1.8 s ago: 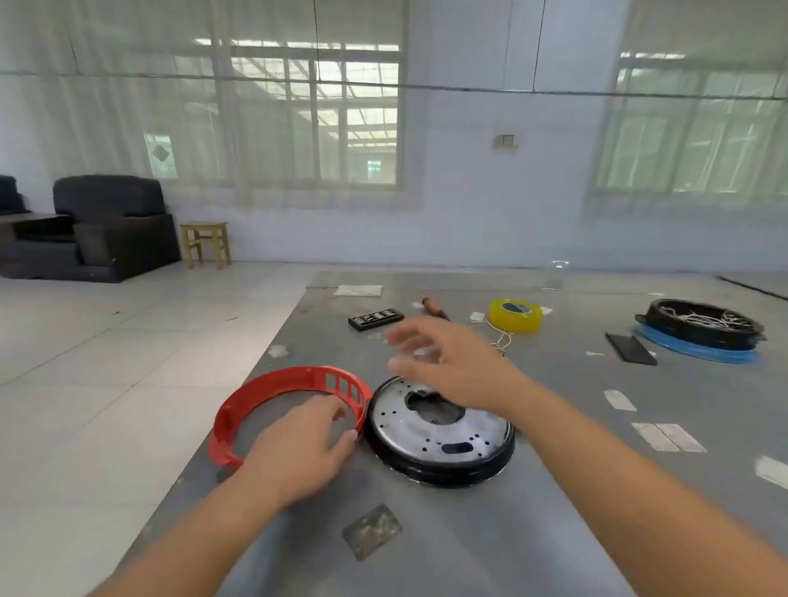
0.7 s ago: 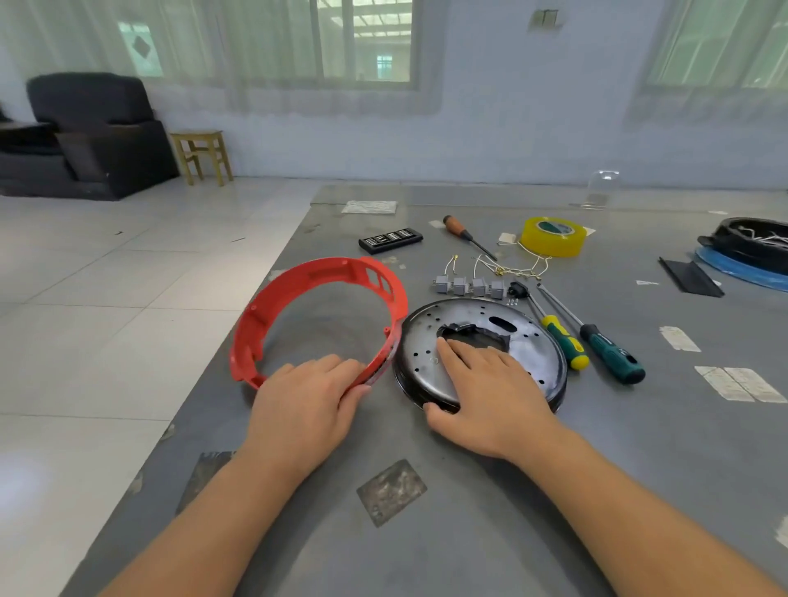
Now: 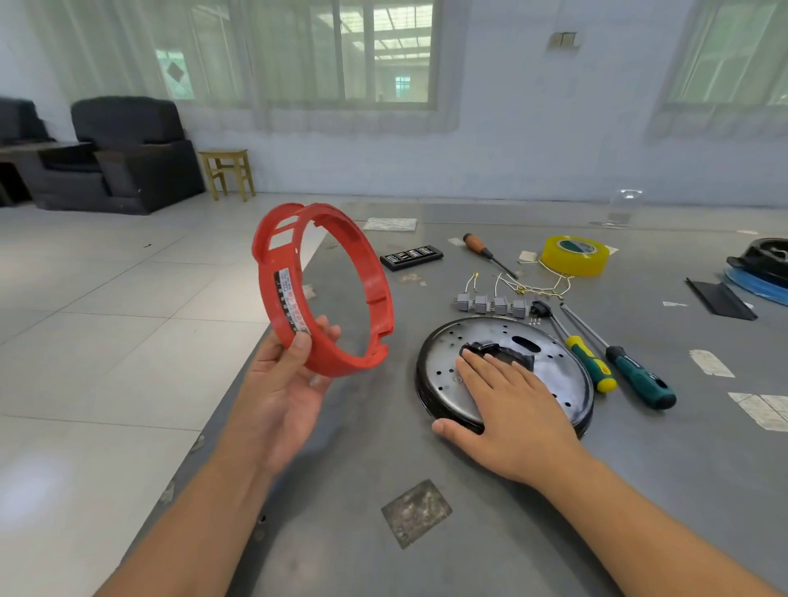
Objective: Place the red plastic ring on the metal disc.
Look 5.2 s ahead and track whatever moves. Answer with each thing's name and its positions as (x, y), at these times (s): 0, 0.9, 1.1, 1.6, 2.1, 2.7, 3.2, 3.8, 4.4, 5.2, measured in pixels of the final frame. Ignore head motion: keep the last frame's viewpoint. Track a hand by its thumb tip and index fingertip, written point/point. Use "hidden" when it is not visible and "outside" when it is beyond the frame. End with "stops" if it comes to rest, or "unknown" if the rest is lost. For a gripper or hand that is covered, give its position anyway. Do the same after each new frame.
red plastic ring: (324, 289) (362, 351) (358, 352) (360, 347) (335, 357) (406, 380) (426, 382) stops
black-rimmed metal disc: (505, 373) (505, 373) (505, 373) (501, 372) (501, 347) (480, 333) (441, 315) (434, 316) (426, 313) (409, 249)
left hand: (308, 336)/(314, 314) (329, 406)/(343, 403) (293, 405)/(319, 402) (389, 399)/(390, 388) (346, 408)/(353, 409) (383, 359)/(372, 334) (386, 344)/(391, 322) (382, 349)/(386, 323) (379, 347)/(379, 318) (402, 319)/(389, 281)
right hand: (436, 415)/(457, 352) (426, 417)/(460, 340) (442, 426)/(480, 372) (439, 422)/(477, 377) (446, 401)/(485, 344) (436, 408)/(472, 330) (428, 405)/(453, 316) (457, 357)/(465, 318) (449, 364)/(458, 320) (464, 361)/(478, 301)

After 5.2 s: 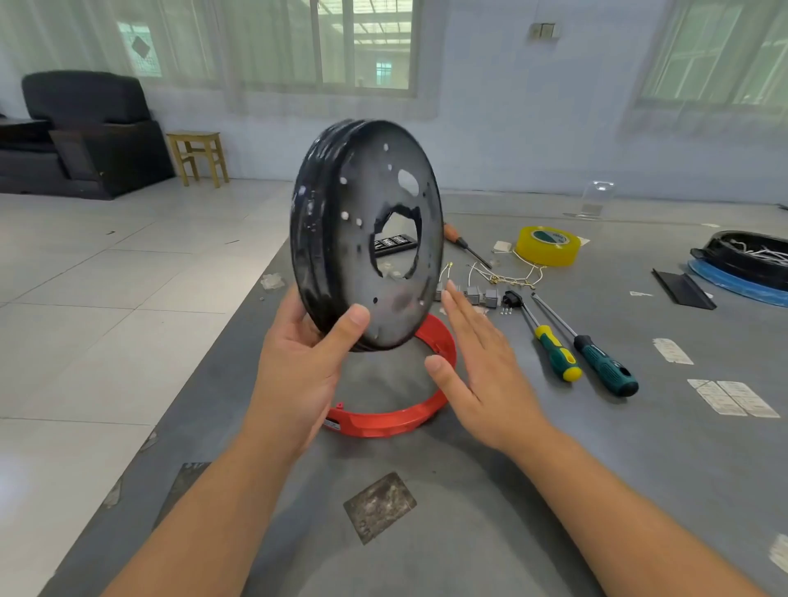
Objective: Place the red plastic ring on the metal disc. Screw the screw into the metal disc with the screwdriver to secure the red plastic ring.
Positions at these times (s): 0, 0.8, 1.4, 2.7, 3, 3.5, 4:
black-rimmed metal disc: (367, 234) (369, 338) (378, 344) (376, 327) (367, 346) stops
left hand: (363, 309)/(349, 268) (353, 399)/(386, 377) (313, 333)/(316, 310) (305, 363)/(307, 322) (302, 344)/(309, 332) (295, 310)/(295, 290) (377, 409)/(386, 399)
right hand: (431, 352)/(447, 290) (459, 363)/(444, 329) (455, 348)/(463, 324) (443, 349)/(441, 342) (423, 340)/(438, 383) (457, 339)/(472, 350) (455, 345)/(462, 317)

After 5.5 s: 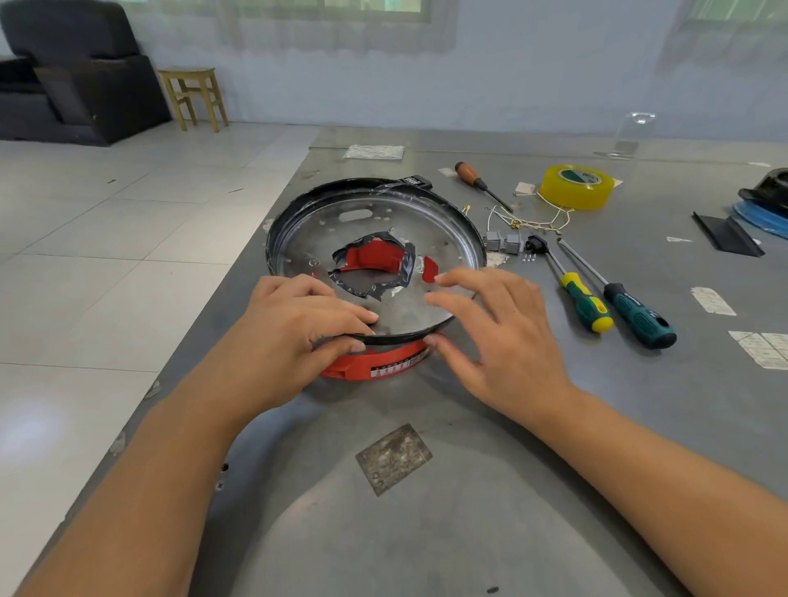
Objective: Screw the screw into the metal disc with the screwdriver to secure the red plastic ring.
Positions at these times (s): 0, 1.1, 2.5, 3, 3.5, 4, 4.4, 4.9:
red plastic ring: (374, 320) (355, 325) (357, 316) (359, 319) (361, 323) (361, 321) (362, 317) (371, 343)
black-rimmed metal disc: (376, 261) (361, 288) (361, 287) (361, 289) (360, 288) (356, 279) (351, 273) (360, 292)
left hand: (359, 346)/(369, 335) (342, 363)/(358, 349) (382, 374)/(368, 306) (383, 376)/(370, 305) (374, 375)/(383, 292) (372, 344)/(374, 334) (366, 330)/(369, 315) (366, 357)/(374, 344)
right hand: (435, 331)/(438, 300) (417, 341)/(412, 330) (410, 346)/(416, 333) (409, 344)/(416, 333) (410, 347)/(415, 332) (419, 350)/(425, 337) (418, 345)/(417, 326) (427, 363)/(426, 358)

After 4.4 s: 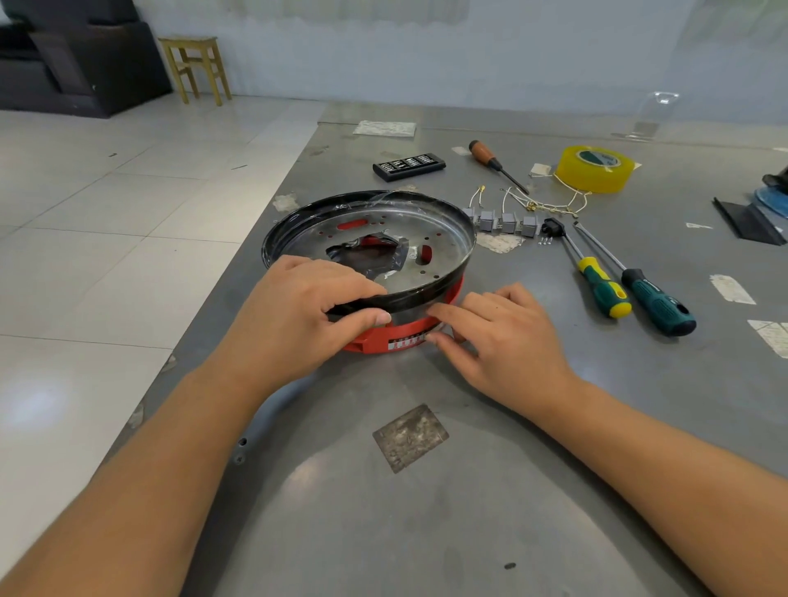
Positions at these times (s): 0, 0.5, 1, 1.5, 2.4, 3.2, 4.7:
red plastic ring: (384, 297) (394, 319) (395, 344) (384, 337) (378, 334) (394, 326) (382, 322)
black-rimmed metal disc: (368, 252) (379, 273) (393, 295) (384, 297) (376, 296) (377, 290) (376, 279)
left hand: (385, 310)/(387, 295) (387, 337)/(393, 325) (399, 368)/(399, 353) (374, 378)/(375, 369) (351, 380)/(348, 377) (394, 369)/(352, 366) (350, 355)/(367, 357)
right hand: (436, 326)/(435, 308) (446, 345)/(444, 340) (454, 371)/(466, 342) (438, 363)/(438, 356) (437, 358)/(413, 341) (537, 240)/(533, 243) (390, 321)/(393, 313)

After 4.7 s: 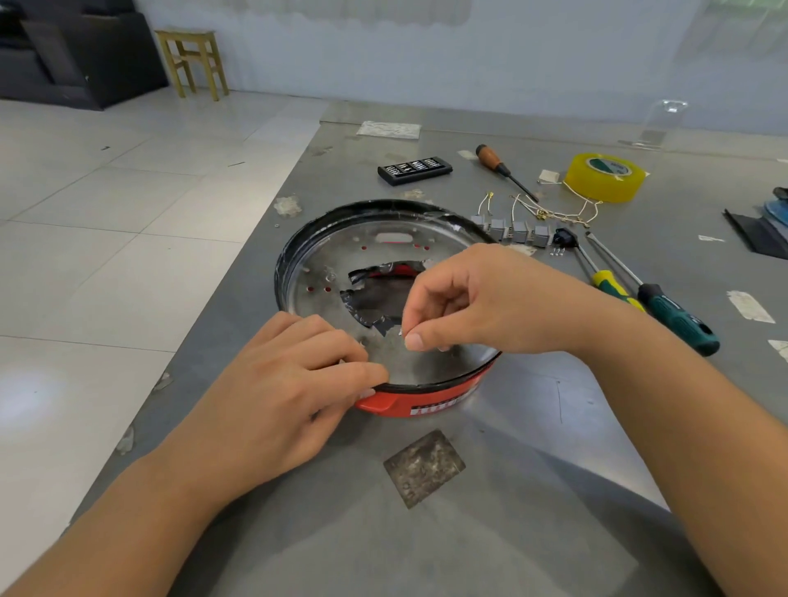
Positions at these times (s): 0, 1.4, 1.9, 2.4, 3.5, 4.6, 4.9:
black-rimmed metal disc: (389, 295) (404, 303) (403, 309) (400, 297) (399, 305) stops
small screw: (401, 332) (424, 371) (424, 375) (419, 378) (416, 378) (409, 386) hidden
left hand: (360, 378)/(378, 379) (410, 395)/(420, 371) (378, 388)/(382, 384) (370, 380)/(369, 386) (366, 383)/(377, 379) (370, 390)/(378, 386) (369, 393)/(380, 388)
right hand: (405, 342)/(409, 334) (423, 364)/(418, 365) (426, 370)/(420, 364) (420, 369)/(419, 369) (413, 368)/(410, 370) (411, 382)/(411, 378) (408, 384)/(409, 377)

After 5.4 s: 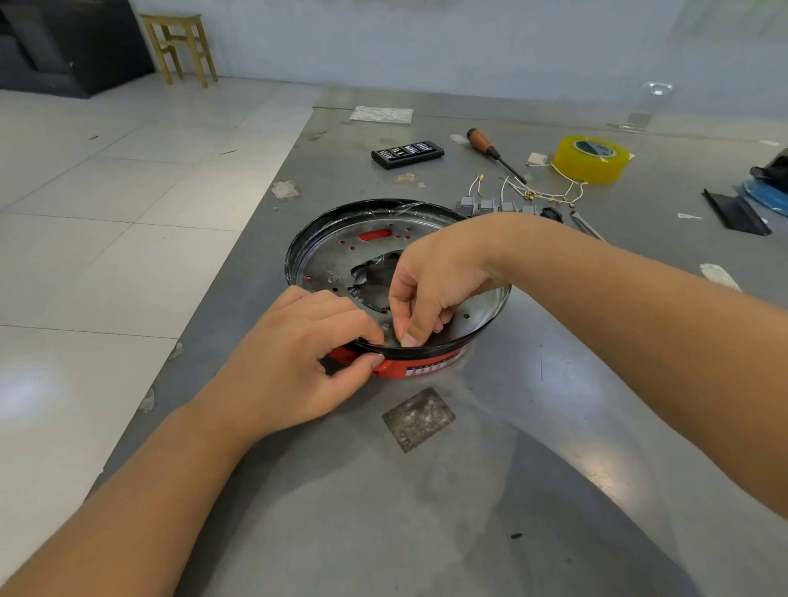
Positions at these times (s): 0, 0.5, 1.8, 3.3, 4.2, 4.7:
green and yellow screwdriver: hidden hidden (597, 256) (481, 215) (462, 223) (455, 217)
left hand: (377, 355)/(374, 350) (382, 356)/(376, 348) (412, 362)/(406, 349) (417, 361)/(409, 345) (417, 359)/(393, 354) (422, 361)/(396, 349)
right hand: (410, 346)/(406, 337) (410, 345)/(406, 337) (582, 285)/(595, 269) (511, 139)/(505, 134) (492, 142)/(480, 143) (465, 135)/(469, 105)

